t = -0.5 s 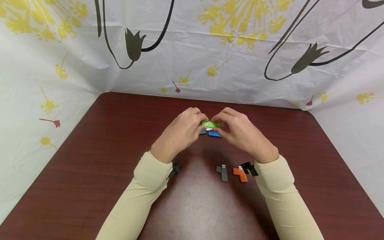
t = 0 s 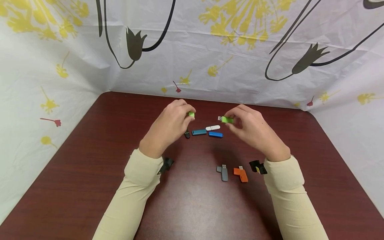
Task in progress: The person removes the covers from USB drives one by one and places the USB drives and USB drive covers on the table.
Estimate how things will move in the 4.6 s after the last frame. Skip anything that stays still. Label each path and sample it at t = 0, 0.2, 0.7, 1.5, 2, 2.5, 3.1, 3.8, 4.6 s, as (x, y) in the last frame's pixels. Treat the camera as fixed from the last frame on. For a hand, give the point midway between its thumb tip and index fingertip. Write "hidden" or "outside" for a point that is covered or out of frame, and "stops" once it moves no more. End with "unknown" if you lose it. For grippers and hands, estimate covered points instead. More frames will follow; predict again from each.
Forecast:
green USB drive: (227, 120) (227, 119) (221, 126) (208, 142) hidden hidden (205, 175) stops
green USB cap: (191, 115) (192, 115) (192, 115) (193, 115) (193, 115) (193, 116) (194, 116) (194, 116) (199, 125)
left hand: (198, 117) (198, 117) (199, 118) (199, 118) (199, 118) (199, 118) (200, 119) (200, 119) (205, 128)
right hand: (230, 122) (230, 121) (226, 130) (216, 148) (210, 160) (211, 169) (208, 173) (207, 176) (215, 158)

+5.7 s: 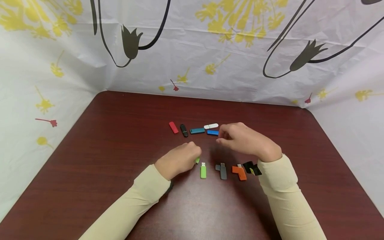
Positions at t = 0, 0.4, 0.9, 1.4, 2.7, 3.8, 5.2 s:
blue USB drive: (215, 133) (215, 133) (215, 133) (215, 133) (214, 133) (212, 146) (202, 140)
blue USB cap: (209, 132) (209, 132) (209, 132) (209, 132) (209, 132) (206, 144) (195, 139)
left hand: (196, 161) (196, 165) (196, 165) (197, 165) (195, 142) (195, 142) (196, 138)
right hand: (222, 142) (222, 142) (221, 143) (221, 143) (218, 136) (218, 147) (206, 142)

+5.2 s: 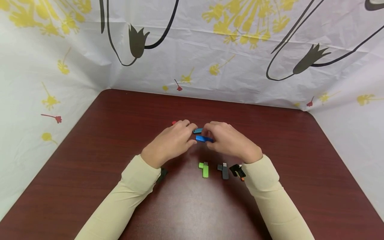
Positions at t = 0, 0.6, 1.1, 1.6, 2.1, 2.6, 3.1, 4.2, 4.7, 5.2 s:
blue USB drive: (205, 139) (200, 132) (199, 127) (200, 128) (201, 129) (202, 129) (203, 128) (212, 125) (214, 124) (202, 129)
blue USB cap: (198, 138) (192, 131) (190, 127) (191, 127) (192, 128) (193, 128) (194, 127) (183, 121) (181, 118) (180, 118)
left hand: (200, 137) (198, 133) (197, 129) (197, 129) (199, 130) (200, 130) (200, 129) (192, 123) (187, 121) (187, 121)
right hand: (209, 141) (204, 133) (203, 130) (203, 130) (204, 132) (205, 132) (205, 132) (214, 129) (217, 126) (206, 133)

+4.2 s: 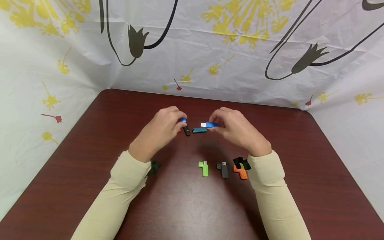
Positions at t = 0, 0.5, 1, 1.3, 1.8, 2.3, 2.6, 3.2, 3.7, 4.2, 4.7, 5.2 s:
blue USB drive: (211, 125) (213, 123) (202, 128) (193, 138) hidden hidden hidden (189, 169) stops
blue USB cap: (183, 120) (180, 117) (180, 118) (180, 118) (179, 118) (180, 119) (181, 119) (180, 121) (177, 143) (181, 153) (185, 161) (185, 163)
left hand: (191, 123) (187, 120) (187, 120) (186, 120) (186, 120) (187, 121) (187, 121) (187, 125) (182, 147) (186, 161) stops
right hand: (214, 128) (216, 125) (206, 132) (199, 142) (193, 162) (190, 171) (190, 172) (193, 167) (209, 146) (216, 143) stops

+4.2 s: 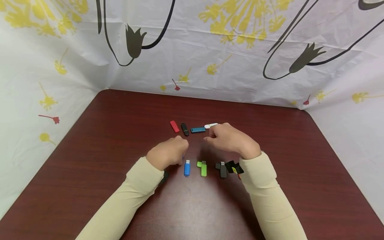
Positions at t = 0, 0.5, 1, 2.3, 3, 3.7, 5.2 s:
blue USB cap: (180, 153) (184, 161) stops
white USB drive: (214, 125) (214, 125) (214, 125) (214, 125) (211, 127) (219, 138) (221, 133)
white USB cap: (207, 126) (207, 126) (207, 126) (207, 126) (207, 127) (213, 140) (211, 131)
left hand: (184, 161) (185, 161) (185, 162) (183, 151) (185, 140) (185, 140) (214, 133)
right hand: (214, 143) (215, 144) (215, 144) (220, 128) (217, 129) (223, 138) (227, 134)

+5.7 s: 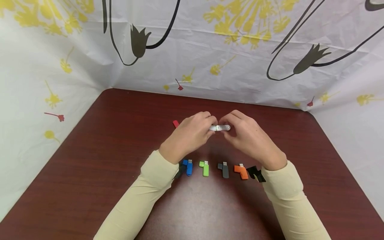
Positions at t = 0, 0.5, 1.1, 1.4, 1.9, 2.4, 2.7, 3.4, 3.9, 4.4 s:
white USB drive: (223, 127) (222, 125) (222, 125) (223, 126) (222, 125) (222, 125) (222, 125) (223, 125) (223, 125) (248, 117)
white USB cap: (213, 128) (211, 124) (212, 124) (212, 125) (211, 123) (212, 124) (212, 124) (212, 124) (212, 124) (185, 107)
left hand: (218, 129) (218, 125) (218, 125) (217, 125) (218, 125) (218, 125) (218, 125) (218, 125) (219, 126) (193, 110)
right hand: (228, 129) (225, 128) (225, 128) (224, 128) (224, 128) (225, 128) (225, 128) (225, 128) (226, 128) (249, 121)

